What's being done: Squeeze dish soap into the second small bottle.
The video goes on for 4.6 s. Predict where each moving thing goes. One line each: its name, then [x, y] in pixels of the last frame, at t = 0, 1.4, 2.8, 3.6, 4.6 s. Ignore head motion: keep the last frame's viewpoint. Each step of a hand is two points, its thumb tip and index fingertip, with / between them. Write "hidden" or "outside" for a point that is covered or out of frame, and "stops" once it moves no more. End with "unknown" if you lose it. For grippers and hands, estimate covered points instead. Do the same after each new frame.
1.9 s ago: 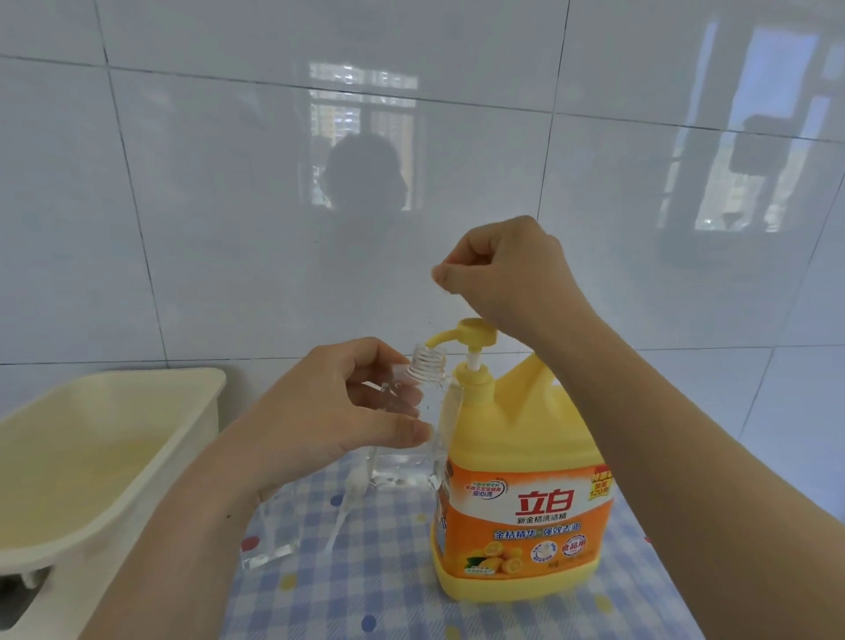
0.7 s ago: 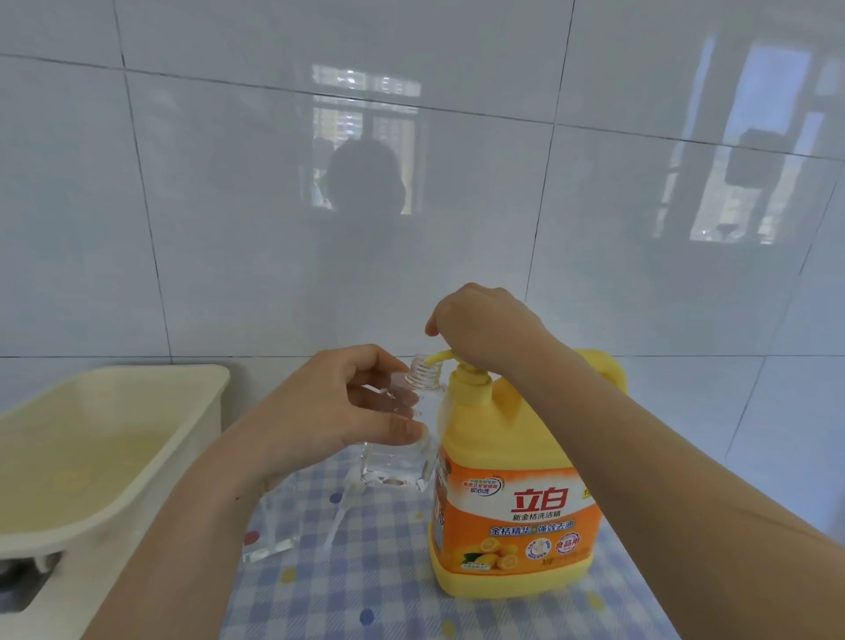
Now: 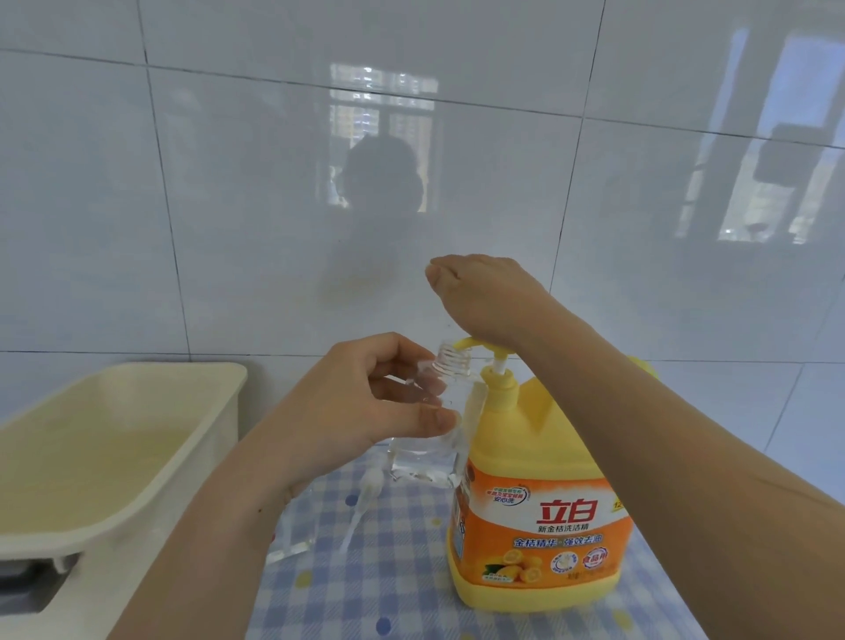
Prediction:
small clear plastic bottle: [436, 422] [426, 432] [423, 430] [422, 423] [422, 409]
yellow dish soap pump head: [498, 346] [494, 360] [487, 371] [486, 371] [504, 339]
left hand: [473, 435]/[441, 374] [457, 441]/[437, 386] [457, 442]/[434, 384] [453, 425]/[449, 389] [437, 432]/[452, 386]
right hand: [444, 263]/[445, 298] [449, 287]/[447, 311] [462, 328]/[461, 336] [462, 332]/[461, 335] [446, 253]/[449, 296]

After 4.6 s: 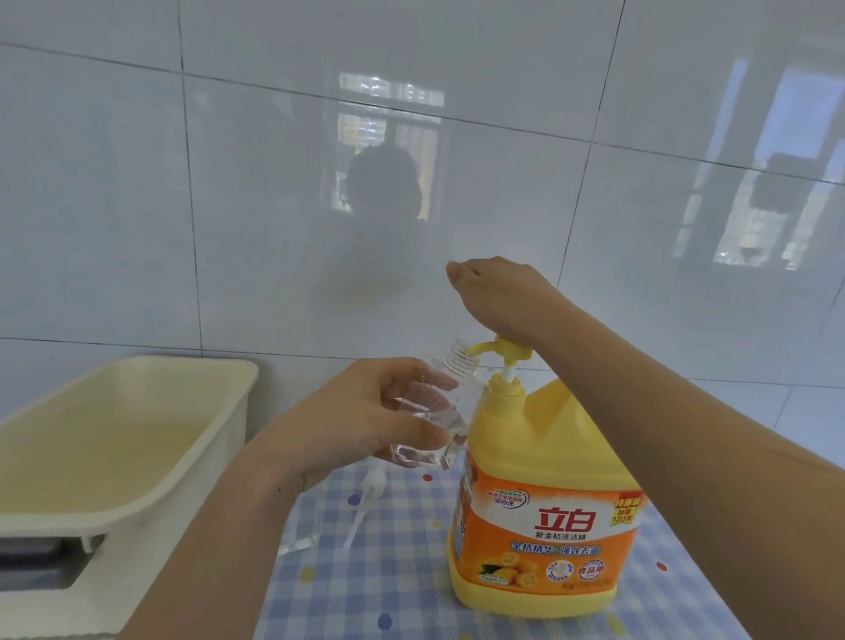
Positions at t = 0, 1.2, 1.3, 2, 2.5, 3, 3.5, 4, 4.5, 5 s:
small clear plastic bottle: [434, 412] [432, 430] [432, 431] [436, 417] [439, 414] [431, 423] [428, 430] [429, 429] [440, 418] [437, 412]
yellow dish soap pump head: [511, 348] [496, 378] [496, 378] [505, 355] [506, 353] [495, 368] [492, 379] [495, 374] [511, 348] [507, 353]
left hand: [448, 434]/[463, 390] [448, 469]/[464, 415] [451, 469]/[463, 414] [462, 439]/[469, 391] [468, 438]/[474, 390] [456, 449]/[466, 398] [448, 461]/[458, 410] [449, 454]/[463, 407] [477, 437]/[475, 394] [466, 428]/[469, 385]
right hand: [460, 264]/[460, 305] [468, 313]/[463, 341] [470, 311]/[463, 338] [485, 313]/[460, 309] [478, 293]/[459, 286] [475, 322]/[454, 320] [478, 334]/[468, 343] [488, 341]/[473, 342] [478, 297]/[458, 300] [467, 296]/[461, 309]

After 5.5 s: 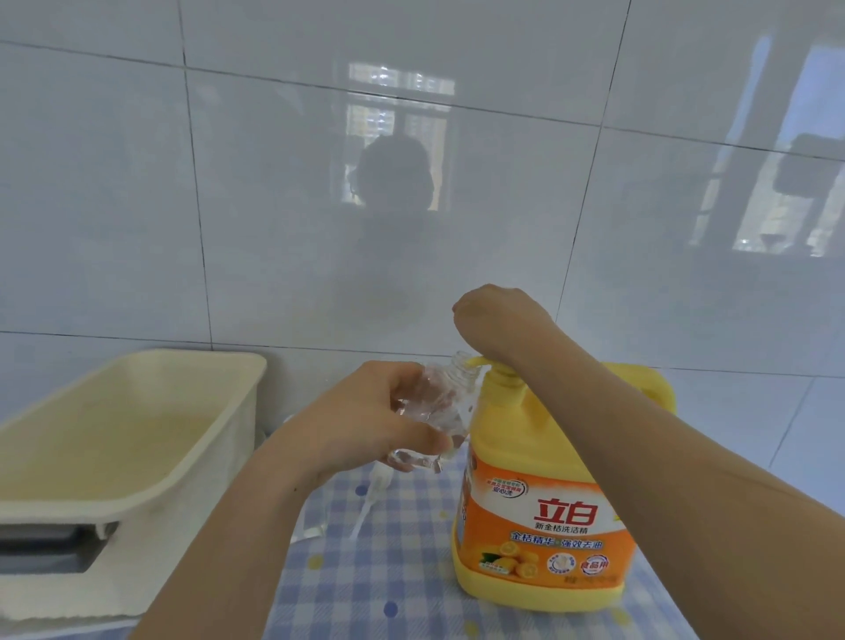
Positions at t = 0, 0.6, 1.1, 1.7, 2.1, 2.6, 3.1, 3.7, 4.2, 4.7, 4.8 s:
small clear plastic bottle: [434, 416] [433, 423] [438, 419] [441, 396] [437, 405] [434, 423] [437, 419] [443, 404] [440, 412] [436, 421] [436, 421]
yellow dish soap pump head: [500, 366] [502, 366] [506, 362] [514, 341] [505, 356] [500, 372] [508, 366] [512, 346] [504, 360] [500, 370] [500, 370]
left hand: [454, 440]/[462, 403] [455, 463]/[464, 400] [461, 454]/[470, 400] [470, 412]/[474, 376] [467, 426]/[460, 400] [463, 444]/[467, 406] [470, 438]/[470, 400] [480, 416]/[473, 381] [470, 425]/[460, 398] [468, 436]/[465, 400] [470, 435]/[467, 399]
right hand: [471, 307]/[472, 326] [469, 315]/[469, 330] [470, 308]/[465, 321] [487, 280]/[465, 280] [487, 309]/[475, 326] [490, 331]/[480, 339] [480, 310]/[480, 329] [443, 251]/[449, 269] [449, 280]/[450, 290] [460, 299]/[455, 308] [460, 298]/[457, 311]

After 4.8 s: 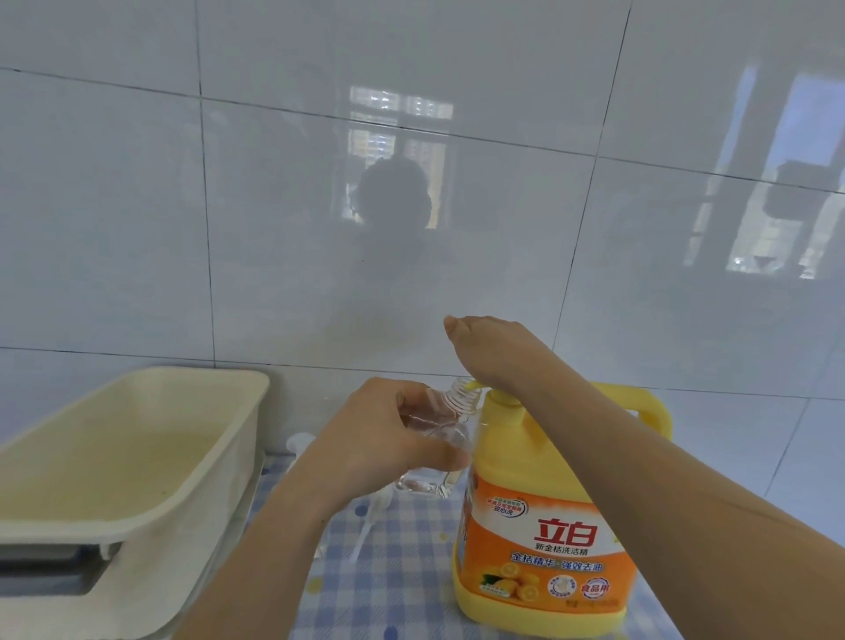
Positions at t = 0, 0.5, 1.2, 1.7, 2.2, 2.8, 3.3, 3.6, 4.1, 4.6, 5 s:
small clear plastic bottle: [438, 442] [438, 441] [445, 423] [444, 427] [436, 442] [437, 440] [442, 426] [445, 422] [438, 423] [436, 436] [437, 437]
yellow dish soap pump head: [500, 391] [504, 389] [517, 361] [510, 374] [504, 393] [502, 392] [517, 360] [517, 362] [509, 375] [502, 391] [502, 391]
left hand: [472, 456]/[469, 420] [474, 456]/[470, 420] [482, 432]/[472, 396] [478, 438]/[463, 415] [475, 454]/[466, 427] [473, 453]/[468, 423] [483, 425]/[469, 400] [489, 421]/[476, 394] [452, 459]/[459, 410] [445, 473]/[457, 425] [447, 467]/[460, 423]
right hand: [461, 319]/[458, 332] [457, 314]/[463, 350] [466, 266]/[477, 307] [468, 290]/[480, 327] [465, 311]/[468, 348] [466, 315]/[468, 348] [475, 271]/[480, 309] [472, 279]/[483, 315] [471, 302]/[475, 340] [470, 321]/[478, 351] [471, 321]/[478, 351]

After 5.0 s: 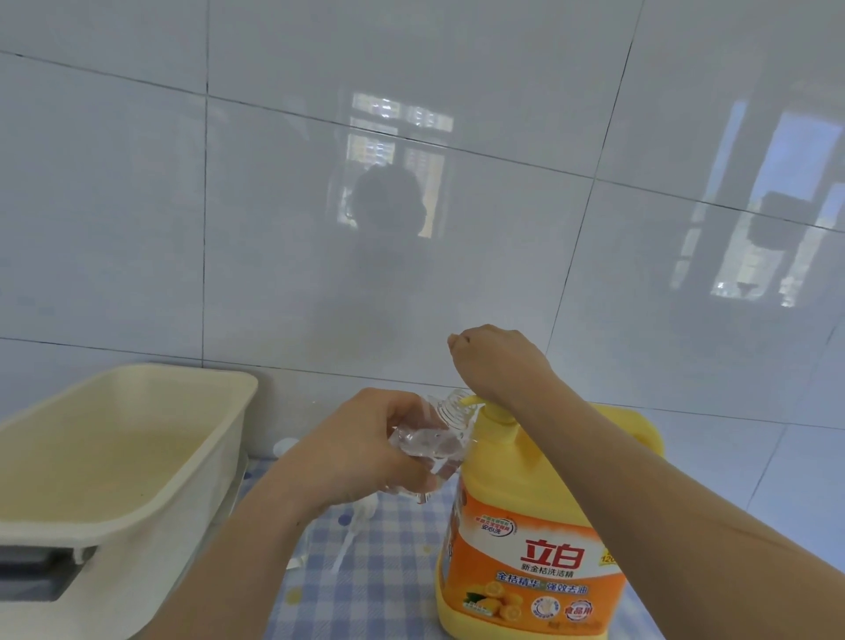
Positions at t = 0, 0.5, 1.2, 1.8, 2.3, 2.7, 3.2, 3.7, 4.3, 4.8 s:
small clear plastic bottle: [428, 449] [437, 434] [436, 427] [433, 435] [432, 443] [431, 446] [432, 438] [438, 431] [431, 444] [431, 446]
yellow dish soap pump head: [494, 405] [506, 381] [506, 380] [496, 393] [493, 405] [494, 402] [510, 381] [505, 381] [493, 402] [493, 404]
left hand: [437, 480]/[452, 435] [452, 467]/[461, 420] [452, 455]/[458, 407] [449, 459]/[449, 426] [440, 471]/[449, 435] [447, 470]/[452, 430] [452, 467]/[460, 425] [460, 456]/[461, 412] [449, 463]/[447, 431] [447, 467]/[450, 432]
right hand: [466, 333]/[472, 364] [472, 311]/[480, 339] [464, 303]/[475, 333] [467, 328]/[473, 356] [467, 346]/[469, 368] [468, 350]/[472, 366] [470, 327]/[455, 337] [469, 318]/[475, 342] [467, 342]/[468, 365] [472, 354]/[471, 369]

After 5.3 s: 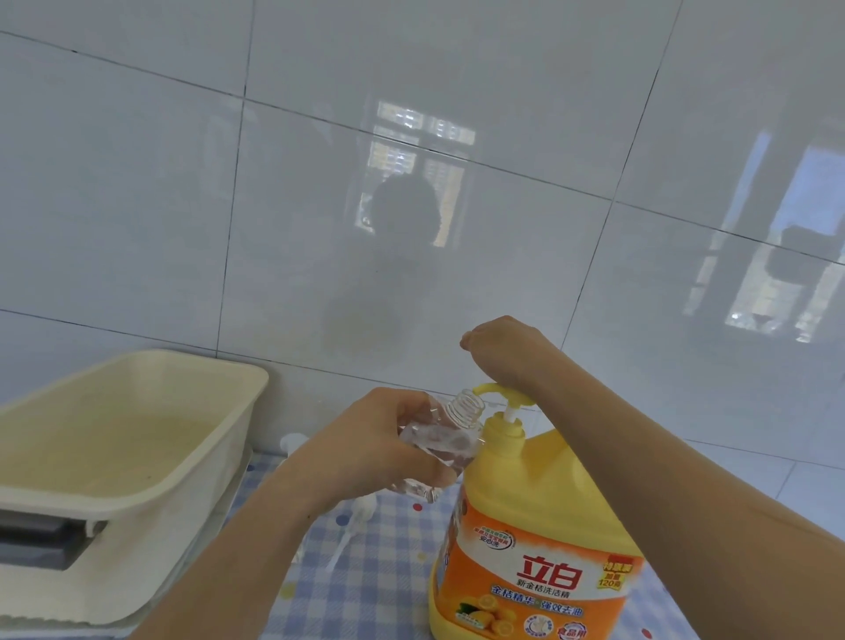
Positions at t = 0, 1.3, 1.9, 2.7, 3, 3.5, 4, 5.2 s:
yellow dish soap pump head: [514, 396] [502, 414] [503, 411] [517, 387] [514, 390] [507, 402] [502, 418] [518, 391]
left hand: [453, 472]/[468, 430] [454, 474]/[449, 440] [453, 471]/[457, 435] [475, 456]/[473, 419] [476, 451]/[473, 412] [462, 475]/[469, 441] [461, 484]/[468, 447] [470, 466]/[474, 427]
right hand: [471, 340]/[472, 351] [483, 351]/[481, 373] [476, 355]/[475, 371] [496, 309]/[477, 310] [490, 332]/[471, 333] [494, 353]/[488, 362] [485, 369]/[484, 377] [495, 341]/[491, 348]

